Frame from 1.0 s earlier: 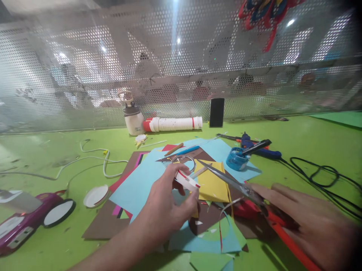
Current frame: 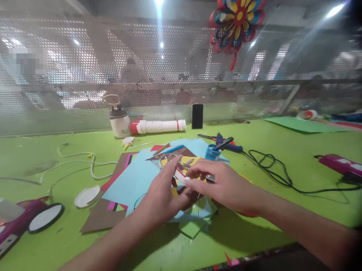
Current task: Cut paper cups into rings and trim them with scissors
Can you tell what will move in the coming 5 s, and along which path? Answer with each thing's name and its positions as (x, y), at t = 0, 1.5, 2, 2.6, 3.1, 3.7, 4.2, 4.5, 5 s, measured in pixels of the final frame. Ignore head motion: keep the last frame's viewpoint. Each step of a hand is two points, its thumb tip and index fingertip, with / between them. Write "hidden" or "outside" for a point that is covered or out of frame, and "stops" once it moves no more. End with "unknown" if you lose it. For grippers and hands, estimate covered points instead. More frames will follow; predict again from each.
large scissors with red and yellow handles: (225, 185) (225, 185) (225, 185) (225, 185) (225, 185) (225, 185) (219, 183) (219, 183) (235, 182)
white and red paper cup base: (182, 179) (185, 176) (179, 173) (181, 174) (182, 170) (179, 170) (170, 163) stops
left hand: (189, 187)/(185, 158) (194, 183)/(188, 160) (192, 175)/(181, 160) (193, 176)/(183, 162) (176, 162)/(185, 160) (173, 162)/(181, 159) (164, 157)/(171, 149) (160, 155)/(168, 146) (161, 156)/(169, 153)
right hand: (188, 179)/(187, 182) (191, 163)/(190, 159) (188, 178)/(184, 176) (188, 178)/(184, 178) (186, 179)/(187, 179) (188, 175)/(186, 168) (239, 193)/(224, 181) (227, 195)/(216, 176) (243, 197)/(223, 186)

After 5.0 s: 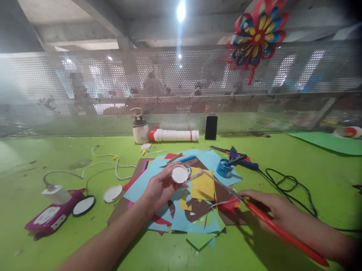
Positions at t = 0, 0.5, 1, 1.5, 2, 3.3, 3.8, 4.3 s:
large scissors with red and yellow handles: (244, 201) (226, 209) (225, 210) (226, 212) (226, 214) (227, 219) stops
left hand: (175, 167)/(182, 164) (178, 173)/(184, 167) (179, 172)/(184, 169) (180, 173)/(185, 171) (180, 174)/(185, 170) (181, 177)/(188, 173) (182, 178)/(189, 174) (183, 177)/(189, 170)
right hand: (253, 218)/(232, 203) (213, 217)/(207, 212) (213, 213)/(214, 215) (219, 231)/(208, 218) (226, 233)/(211, 223) (222, 233)/(210, 226) (227, 242)/(209, 227) (218, 237)/(209, 222)

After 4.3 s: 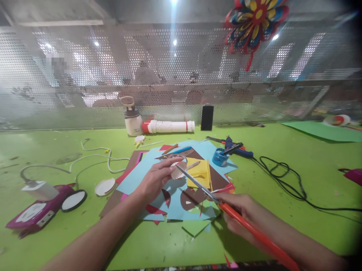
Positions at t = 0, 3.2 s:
large scissors with red and yellow handles: (222, 205) (228, 201)
right hand: (214, 224)/(205, 210) (222, 208)/(218, 222)

